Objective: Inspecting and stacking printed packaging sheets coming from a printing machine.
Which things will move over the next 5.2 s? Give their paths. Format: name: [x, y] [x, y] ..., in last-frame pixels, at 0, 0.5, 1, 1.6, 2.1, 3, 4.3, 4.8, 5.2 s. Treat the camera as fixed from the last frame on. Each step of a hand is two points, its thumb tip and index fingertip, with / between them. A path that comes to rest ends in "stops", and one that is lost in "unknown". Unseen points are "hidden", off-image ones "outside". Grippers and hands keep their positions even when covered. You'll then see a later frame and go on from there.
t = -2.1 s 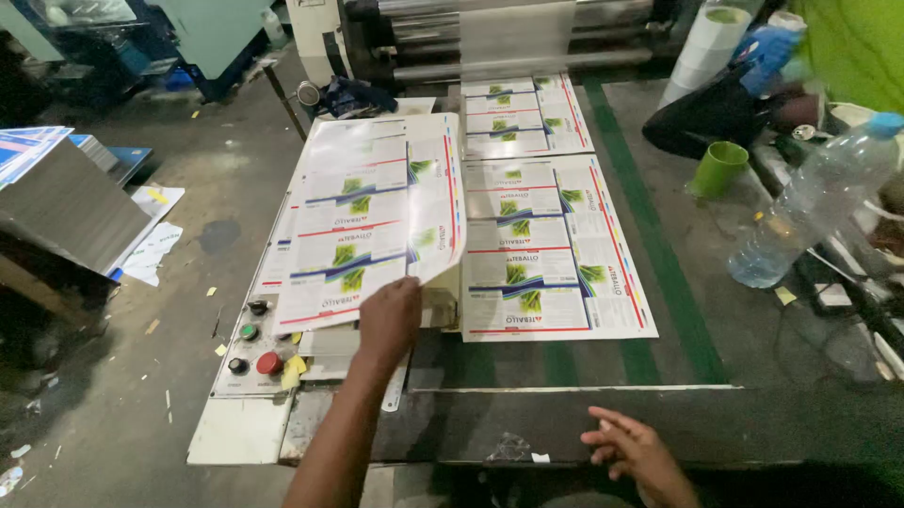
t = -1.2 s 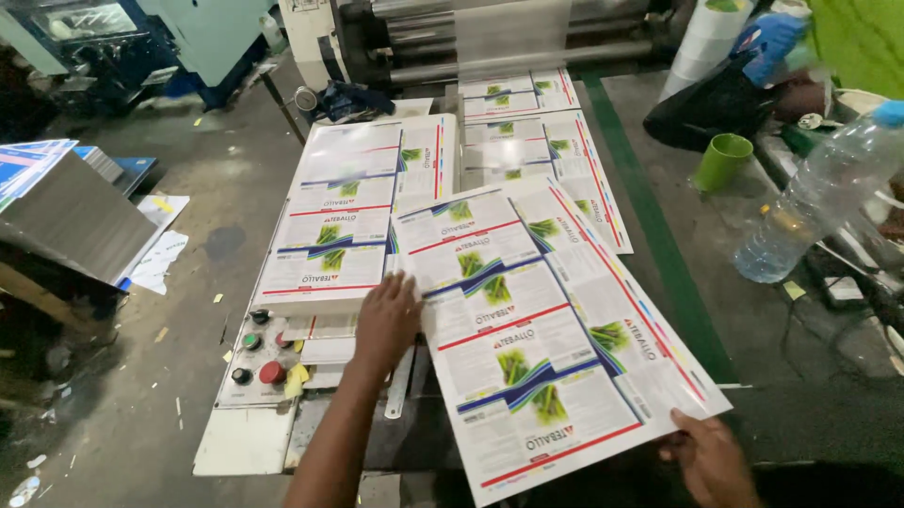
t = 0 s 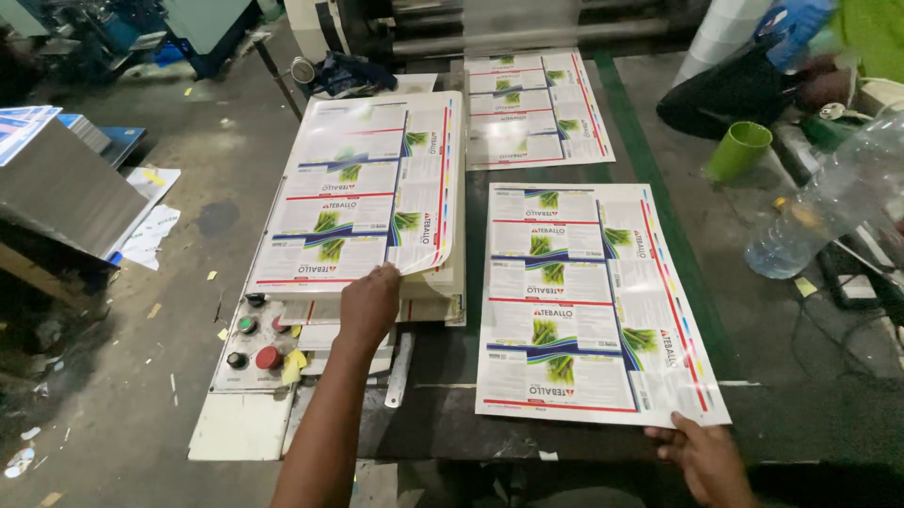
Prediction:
printed packaging sheet: [585, 289] [555, 230] [548, 198] [548, 198] [548, 198] [548, 198] [548, 198] hidden hidden
printed packaging sheet: [364, 186] [364, 187] [424, 254] [553, 315] [601, 347] [515, 79] stops
printed packaging sheet: hidden hidden [335, 189] [335, 189] [360, 202] [367, 202] [625, 343] [577, 303] [571, 258]
left hand: [389, 281]/[391, 282] [389, 284]/[394, 279] [503, 367]/[494, 335] [400, 312]/[399, 282] [400, 287]/[400, 284] [395, 274]/[393, 280] [394, 283]/[395, 275] stops
right hand: [676, 417]/[676, 399] [635, 308]/[624, 309] [553, 386]/[542, 365] [680, 406]/[673, 394] [692, 436]/[690, 415] [644, 372]/[643, 358] [759, 456]/[761, 438] [672, 428]/[673, 417] [676, 415]/[670, 415]

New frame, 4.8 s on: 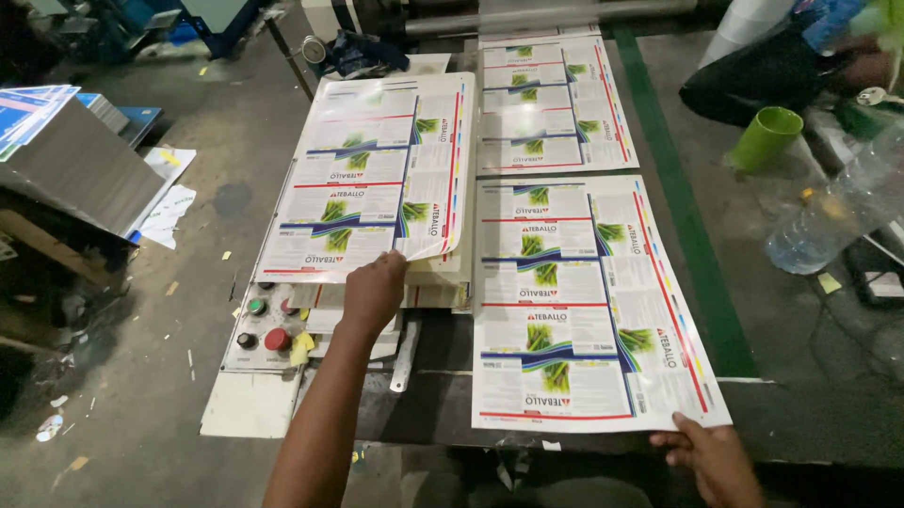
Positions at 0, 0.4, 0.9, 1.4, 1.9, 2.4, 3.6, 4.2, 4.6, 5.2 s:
printed packaging sheet: [579, 292] [566, 246] [566, 246] [566, 246] [566, 246] [566, 246] [566, 246] [566, 246] [566, 246] hidden
printed packaging sheet: [371, 176] [376, 174] [370, 175] [263, 383] hidden hidden [554, 214] stops
printed packaging sheet: hidden hidden hidden [317, 180] [317, 180] [357, 187] [346, 198] [494, 340] [626, 316] [587, 303]
left hand: [397, 268]/[397, 268] [397, 269]/[400, 266] [400, 266]/[402, 266] [519, 379]/[524, 346] [432, 274]/[421, 248] [402, 266]/[400, 267] [411, 273]/[412, 271] [501, 351]/[498, 330] [413, 295]/[398, 259] [390, 282]/[392, 281]
right hand: [677, 421]/[680, 411] [682, 409]/[675, 408] [653, 451]/[631, 424] [558, 364]/[550, 344] unknown

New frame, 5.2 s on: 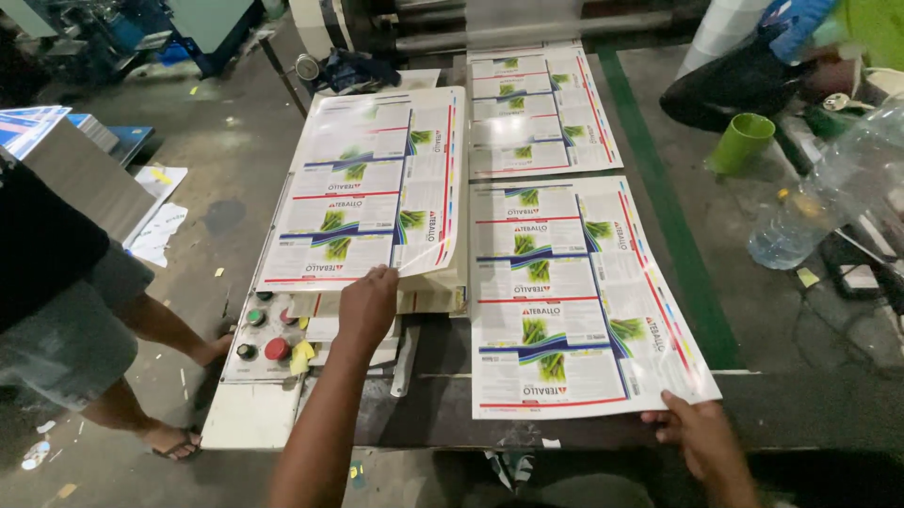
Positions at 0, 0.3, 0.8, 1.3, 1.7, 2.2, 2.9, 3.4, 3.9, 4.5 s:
printed packaging sheet: [573, 289] [571, 261] [548, 46] stops
printed packaging sheet: [370, 186] [374, 193] [445, 263] [524, 274] [590, 289] [584, 290] [559, 31] stops
printed packaging sheet: hidden hidden [362, 173] [362, 173] [362, 173] [374, 188] [397, 211] [493, 279] [579, 304] [590, 298]
printed packaging sheet: hidden hidden hidden hidden hidden hidden hidden [371, 183] [371, 183] [378, 205]
left hand: [387, 284]/[389, 283] [390, 280]/[391, 281] [510, 383]/[510, 362] [441, 312]/[439, 291] [410, 298]/[401, 271] [394, 283]/[392, 277] [435, 321]/[430, 306] [559, 402]/[554, 371] [418, 293]/[397, 258] [400, 275]/[399, 267]
right hand: [666, 396]/[663, 385] [661, 369]/[656, 368] [546, 395]/[538, 378] [633, 385]/[627, 374] [697, 415]/[700, 401] [683, 434]/[692, 423] [653, 388]/[651, 380] [583, 385]/[577, 376] [687, 409]/[691, 396] [696, 449]/[697, 426]

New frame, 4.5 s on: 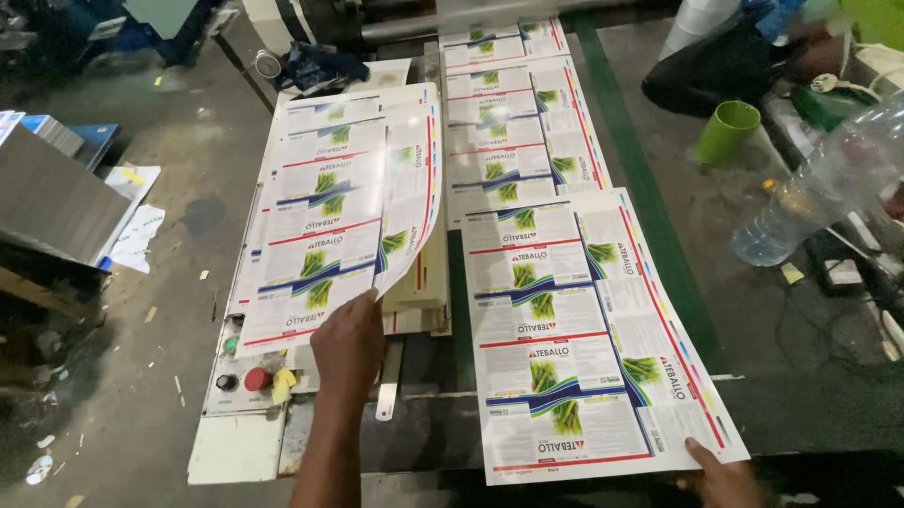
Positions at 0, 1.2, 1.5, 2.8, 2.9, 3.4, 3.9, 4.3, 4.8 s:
printed packaging sheet: [582, 327] [508, 69] stops
printed packaging sheet: [346, 226] [440, 322] [479, 327] [588, 335] [588, 330] [557, 286] [556, 243] stops
printed packaging sheet: hidden [337, 198] [337, 198] [362, 243] [363, 244] [355, 261] [411, 326] [479, 365] [590, 352]
left hand: [375, 302]/[373, 293] [540, 414]/[535, 388] [525, 407]/[514, 373] [392, 324]/[388, 317] [396, 331]/[391, 324] [401, 339]/[397, 333] [520, 408]/[514, 397] [468, 371]/[458, 346] [403, 323]/[381, 292]
right hand: [690, 455]/[691, 431] [587, 416]/[576, 397] [589, 408]/[581, 397] [688, 453]/[683, 446] [681, 453]/[679, 444] [640, 386]/[634, 382] [581, 416]/[570, 394] [608, 414]/[605, 390] [706, 447]/[711, 414]

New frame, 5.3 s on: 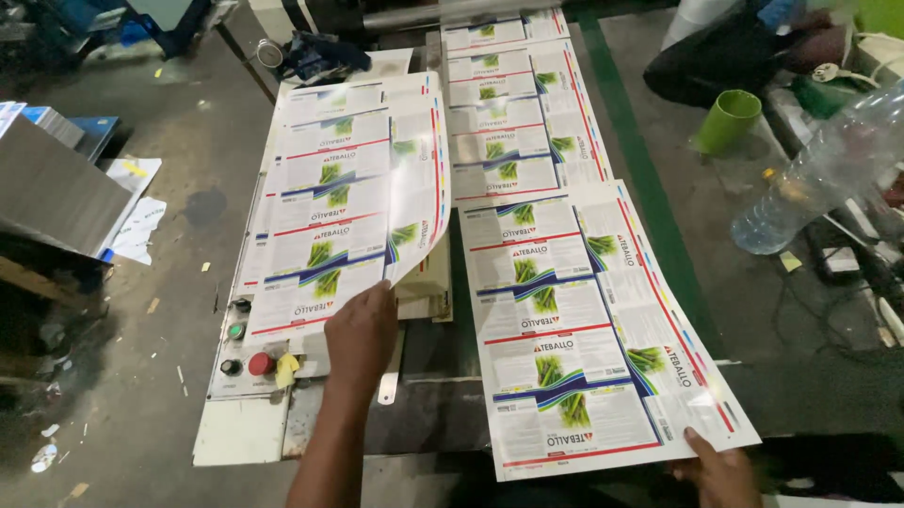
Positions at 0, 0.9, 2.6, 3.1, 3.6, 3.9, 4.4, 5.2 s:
printed packaging sheet: [586, 325] [476, 36] stops
printed packaging sheet: [353, 223] [369, 271] [573, 317] [561, 280] [546, 222] stops
printed packaging sheet: hidden hidden [329, 237] [349, 259] [387, 313] [483, 316] [581, 322] [578, 319]
printed packaging sheet: hidden hidden hidden hidden [311, 193] [311, 193] [321, 191] [343, 253]
left hand: [389, 293]/[387, 288] [441, 358]/[440, 340] [373, 314]/[370, 307] [393, 333]/[387, 326] [509, 372]/[513, 350] [513, 370]/[506, 335] [393, 304]/[372, 271] [398, 333]/[393, 327]
right hand: [688, 433]/[705, 411] [628, 382]/[620, 374] [679, 438]/[687, 422] [646, 390]/[647, 383] [604, 386]/[594, 366] [596, 375]/[595, 357] [668, 407]/[676, 382] [676, 429]/[676, 418]

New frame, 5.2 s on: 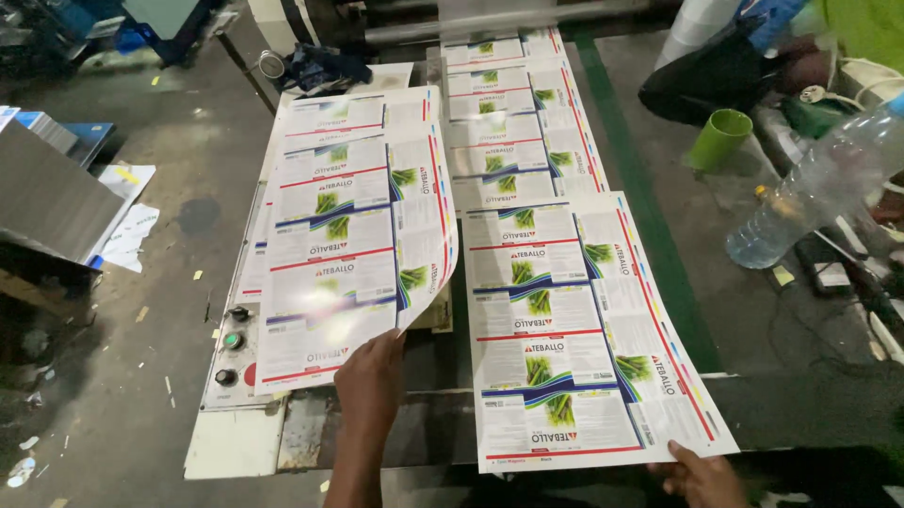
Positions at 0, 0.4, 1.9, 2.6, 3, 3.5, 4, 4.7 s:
printed packaging sheet: [579, 325] [556, 310] [514, 110] stops
printed packaging sheet: [356, 254] [352, 260] [541, 335] [579, 325] [559, 300] [553, 256] stops
printed packaging sheet: hidden hidden [342, 199] [351, 224] [358, 243] [368, 261] [464, 309] [575, 333]
left hand: [399, 340]/[395, 334] [400, 345]/[396, 337] [402, 302]/[378, 271] [375, 299]/[372, 294] [390, 329]/[385, 325] [415, 352]/[412, 334] [540, 422]/[532, 380] [391, 320]/[381, 287]
right hand: [672, 443]/[672, 432] [647, 424]/[648, 415] [676, 433]/[668, 423] [688, 450]/[683, 437] [654, 437]/[652, 427] [640, 403]/[638, 388] [581, 409]/[568, 399] [697, 445]/[690, 438]

